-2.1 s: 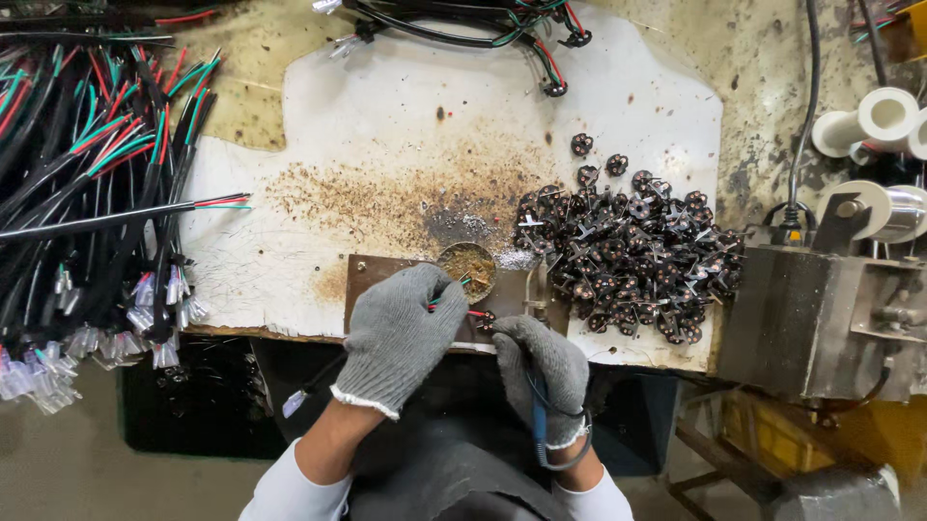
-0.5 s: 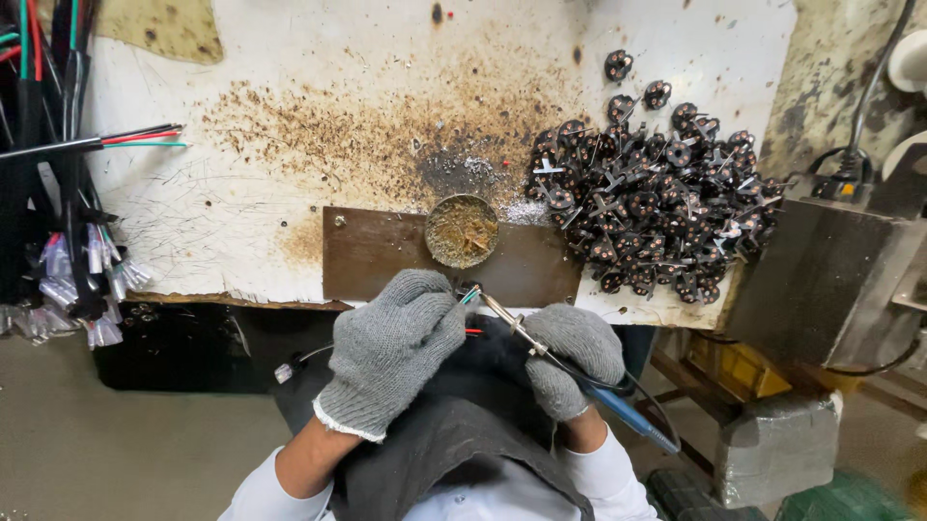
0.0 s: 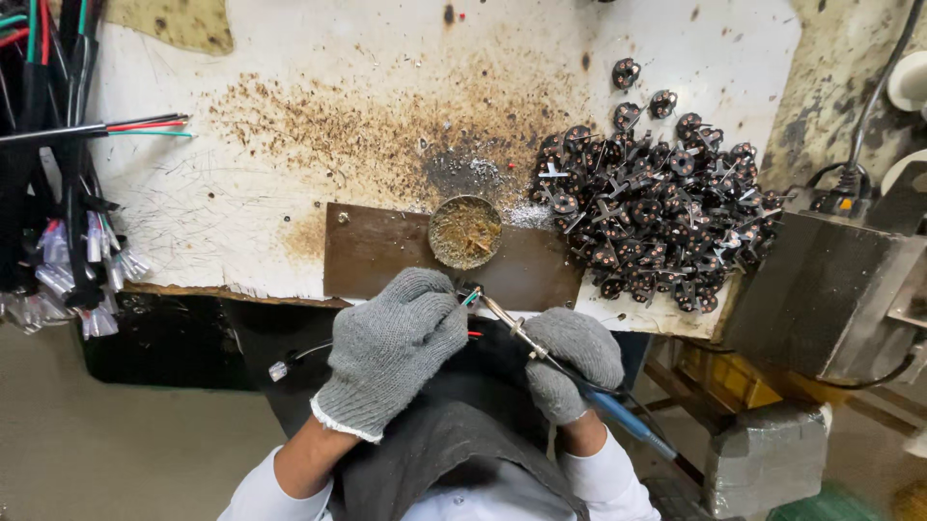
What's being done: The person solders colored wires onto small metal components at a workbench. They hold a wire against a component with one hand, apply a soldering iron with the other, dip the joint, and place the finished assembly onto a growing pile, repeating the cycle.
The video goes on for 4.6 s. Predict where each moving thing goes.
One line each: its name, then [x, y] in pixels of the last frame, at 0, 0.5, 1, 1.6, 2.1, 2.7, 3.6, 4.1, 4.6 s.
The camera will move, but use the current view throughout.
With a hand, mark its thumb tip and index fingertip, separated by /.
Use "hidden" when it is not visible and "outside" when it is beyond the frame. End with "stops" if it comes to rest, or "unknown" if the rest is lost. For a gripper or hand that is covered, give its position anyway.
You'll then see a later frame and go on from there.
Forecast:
blue-handled soldering iron: [577, 381] [580, 374] [578, 372] [578, 371] [580, 368] [577, 364] [624, 348] [581, 333] [678, 416]
black cable with colored wires: [327, 346] [328, 346] [329, 344] [331, 345] [330, 341] [330, 343] [329, 345] [309, 359] [306, 362]
left hand: [462, 319]/[452, 306] [465, 320]/[454, 303] [467, 320]/[457, 303] [466, 314]/[455, 301] [465, 309]/[456, 297] [467, 307]/[454, 298] [466, 305]/[453, 299] [444, 311]/[431, 306] [437, 309]/[422, 307]
right hand: [526, 358]/[531, 332] [534, 364]/[539, 333] [529, 360]/[533, 332] [524, 353]/[525, 330] [529, 351]/[530, 326] [526, 346]/[527, 324] [572, 304]/[592, 295] [559, 318]/[604, 283] [595, 362]/[625, 346]

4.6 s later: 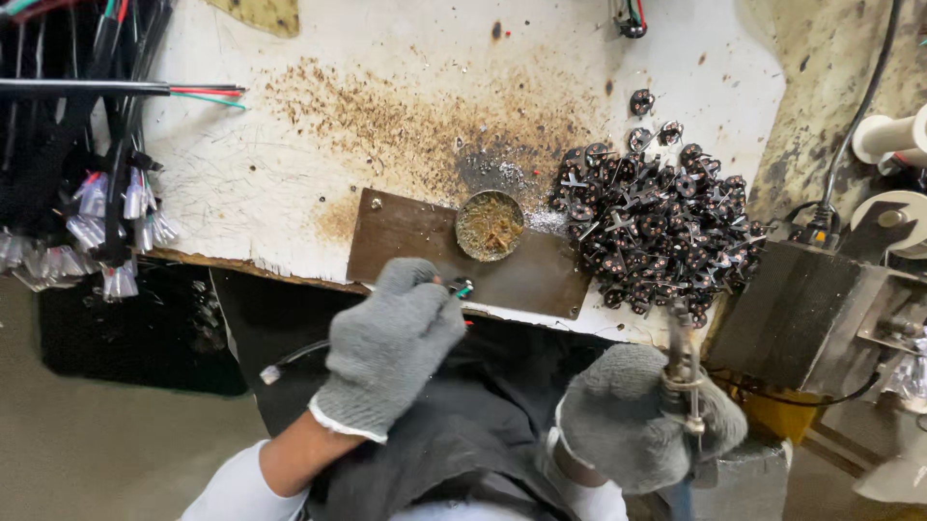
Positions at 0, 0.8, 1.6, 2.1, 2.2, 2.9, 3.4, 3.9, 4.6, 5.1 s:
blue-handled soldering iron: [684, 412] [579, 378] [576, 367] [602, 343] [635, 375] [593, 331] [588, 327] [539, 356] [553, 346] [581, 327]
black cable with colored wires: [323, 344] [346, 327] [345, 329] [347, 332] [350, 332] [342, 331] [459, 305] [464, 309] [481, 340] [455, 338]
small round black metal component: [462, 288] [462, 288] [462, 288] [462, 288] [462, 288] [462, 288] [478, 292] [479, 283] [497, 327] [491, 310]
left hand: [455, 303]/[441, 300] [483, 309]/[466, 302] [483, 303]/[466, 295] [478, 295]/[467, 285] [481, 296]/[465, 289] [470, 293]/[457, 281] [479, 325]/[458, 304] [473, 331]/[469, 309] [492, 363]/[483, 347] [483, 341]/[474, 328]
right hand: [606, 360]/[634, 347] [569, 395]/[588, 314] [567, 347]/[574, 314] [586, 334]/[594, 311] [618, 353]/[622, 330] [574, 311]/[583, 288] [575, 323]/[596, 286] [496, 326]/[500, 316] [502, 346]/[544, 293] [523, 326]/[579, 276]

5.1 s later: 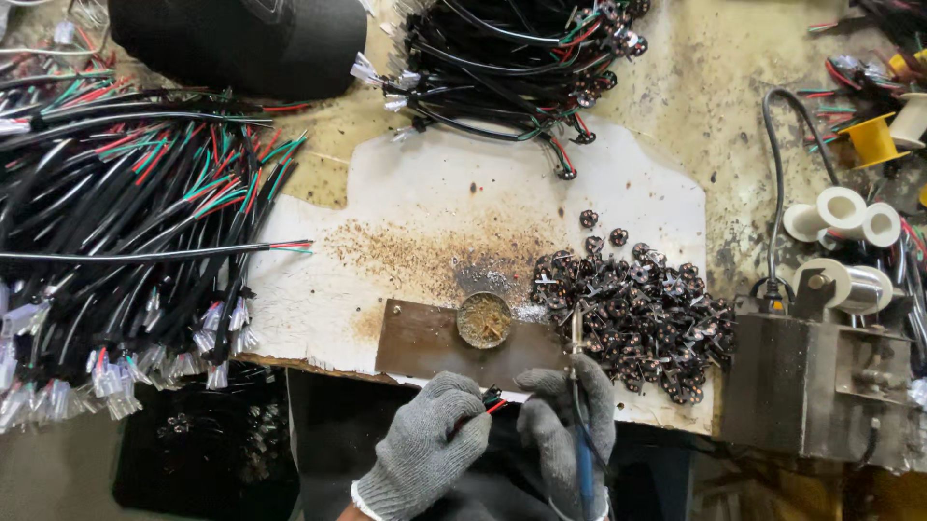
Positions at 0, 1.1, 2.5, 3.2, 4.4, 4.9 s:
blue-handled soldering iron: [579, 410] [555, 406] [540, 421] [521, 421] [518, 432] [504, 427]
black cable with colored wires: [463, 421] [466, 422] [461, 405] [458, 401] [475, 350] [461, 371]
left hand: [487, 422]/[479, 411] [498, 422]/[486, 414] [484, 404]/[475, 396] [477, 394]/[473, 387] [475, 351]/[464, 355] [463, 375]/[466, 387]
right hand: [528, 413]/[570, 363] [512, 420]/[544, 365] [494, 413]/[524, 379] [479, 400]/[507, 375] [480, 408]/[504, 396] [474, 413]/[483, 386]

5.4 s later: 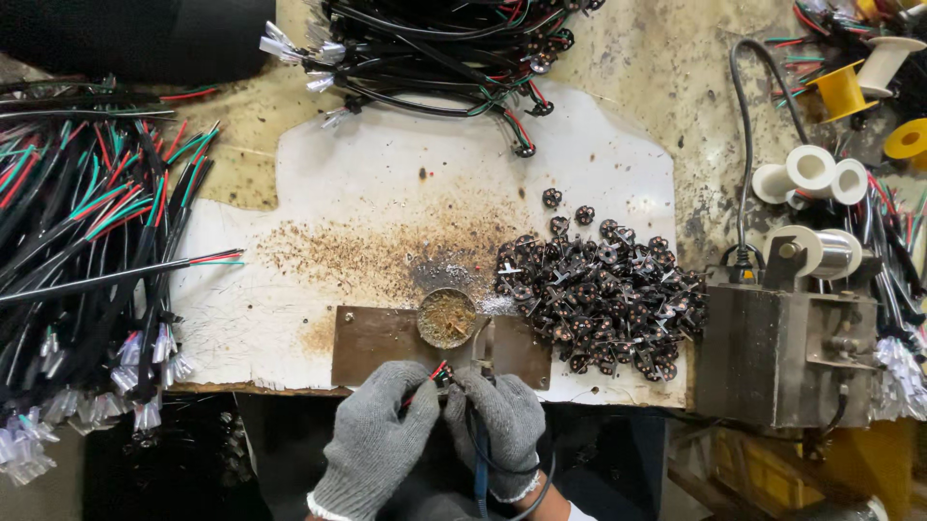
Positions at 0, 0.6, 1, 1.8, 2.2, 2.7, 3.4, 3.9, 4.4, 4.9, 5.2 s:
blue-handled soldering iron: [479, 417] [543, 425] [535, 417] [546, 437] [538, 439] [558, 448] [556, 450] [522, 458] [507, 473] [520, 467] [559, 438]
black cable with colored wires: [408, 401] [413, 398] [415, 398] [414, 406] [420, 405] [423, 408] [426, 406] [429, 402] [431, 403] [429, 397] [331, 444]
left hand: [433, 389]/[424, 378] [438, 382]/[427, 380] [440, 382]/[428, 379] [440, 394]/[429, 389] [446, 400]/[428, 394] [445, 397]/[430, 393] [444, 405]/[426, 394] [450, 401]/[430, 390] stops
right hand: [455, 390]/[460, 374] [514, 412]/[511, 388] [511, 404]/[501, 383] [521, 437]/[515, 410] [501, 445]/[501, 420] [509, 433]/[502, 413] [511, 445]/[511, 428] [489, 450]/[492, 421] [484, 461]/[481, 437] [493, 452]/[488, 430] [529, 444]/[523, 419]

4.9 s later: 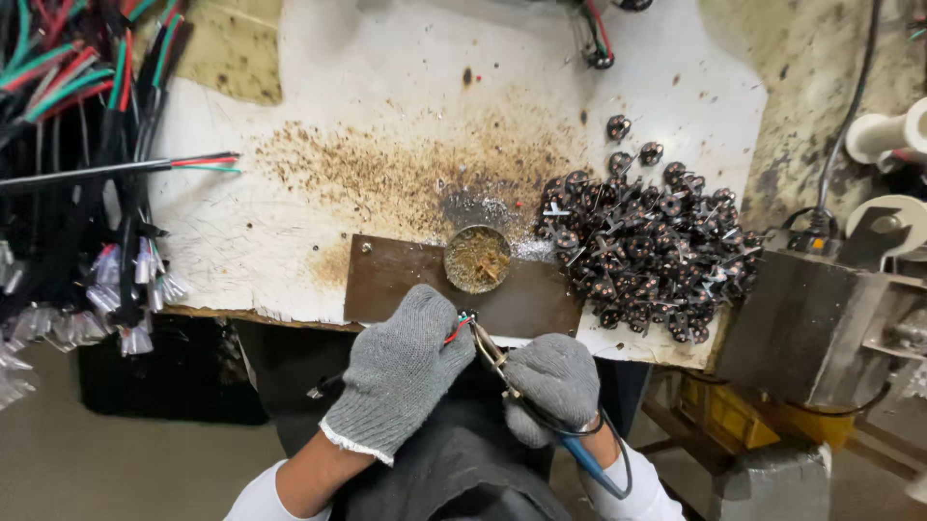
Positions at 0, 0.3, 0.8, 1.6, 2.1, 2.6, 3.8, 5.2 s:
blue-handled soldering iron: [536, 414] [588, 397] [576, 363] [559, 355] [527, 350] [503, 341] [542, 351] [660, 380]
black cable with colored wires: [449, 339] [341, 377] [344, 375] [347, 378] [410, 335] [423, 328] hidden hidden
small round black metal component: [466, 317] [467, 318] [471, 317] [469, 316] [426, 309] [438, 305] hidden hidden
black cable with colored wires: [58, 178] [58, 178] [58, 178] [58, 178] [58, 178] [58, 178] hidden [446, 347]
left hand: [473, 337]/[447, 330] [469, 338]/[449, 330] [472, 327]/[455, 321] [469, 331]/[451, 327] [433, 324]/[415, 324] [440, 321]/[422, 320] outside [449, 353]/[452, 358]
right hand: [508, 395]/[507, 375] [556, 400]/[550, 372] [572, 346]/[593, 322] [546, 301]/[551, 288] [512, 318]/[521, 289] [503, 322]/[501, 291] [523, 333]/[536, 297] [587, 354]/[612, 329]

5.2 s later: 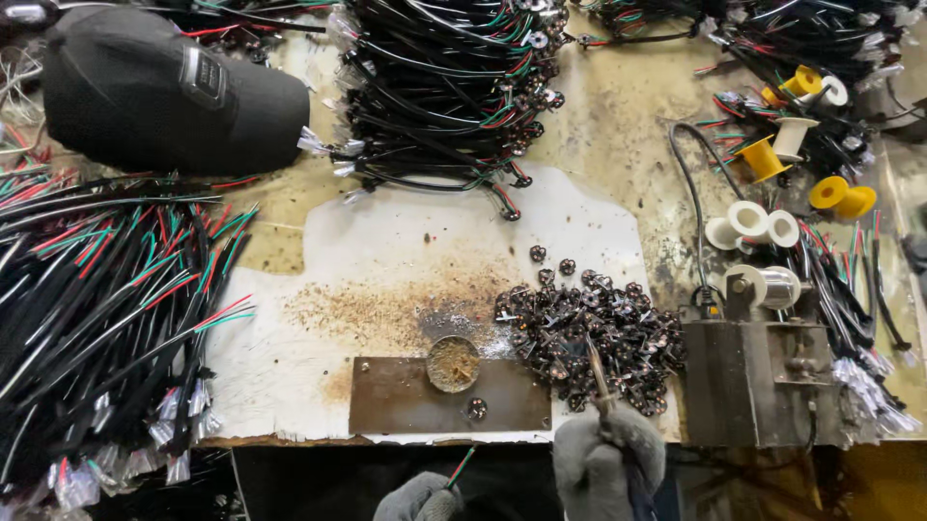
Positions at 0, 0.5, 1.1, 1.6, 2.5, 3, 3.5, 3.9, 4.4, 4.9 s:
blue-handled soldering iron: [620, 446] [551, 461] [538, 448] [540, 455] [530, 465] [534, 467] [572, 495] [568, 495] [569, 500] [557, 501]
black cable with colored wires: [449, 483] [458, 442] [477, 463] [466, 477] [325, 478] [426, 459] [428, 467] [432, 454] [432, 471] [445, 455]
small round black metal component: [477, 410] [477, 410] [477, 410] [477, 410] [479, 412] [456, 420] stops
left hand: [451, 484]/[456, 490] [459, 450]/[463, 443] [472, 465]/[478, 467] [474, 492]/[461, 495] [448, 389]/[436, 399] [451, 444]/[441, 440] [452, 445]/[441, 433] [453, 430]/[437, 423] [456, 454]/[443, 435] [458, 452]/[446, 437]
right hand: [556, 436]/[569, 408] [516, 451]/[532, 416] [492, 458]/[514, 402] [488, 465]/[514, 407] [494, 424]/[493, 406] [500, 455]/[513, 426] [535, 494]/[536, 471] [523, 485]/[528, 461] [523, 500]/[527, 474] [515, 492]/[517, 465]

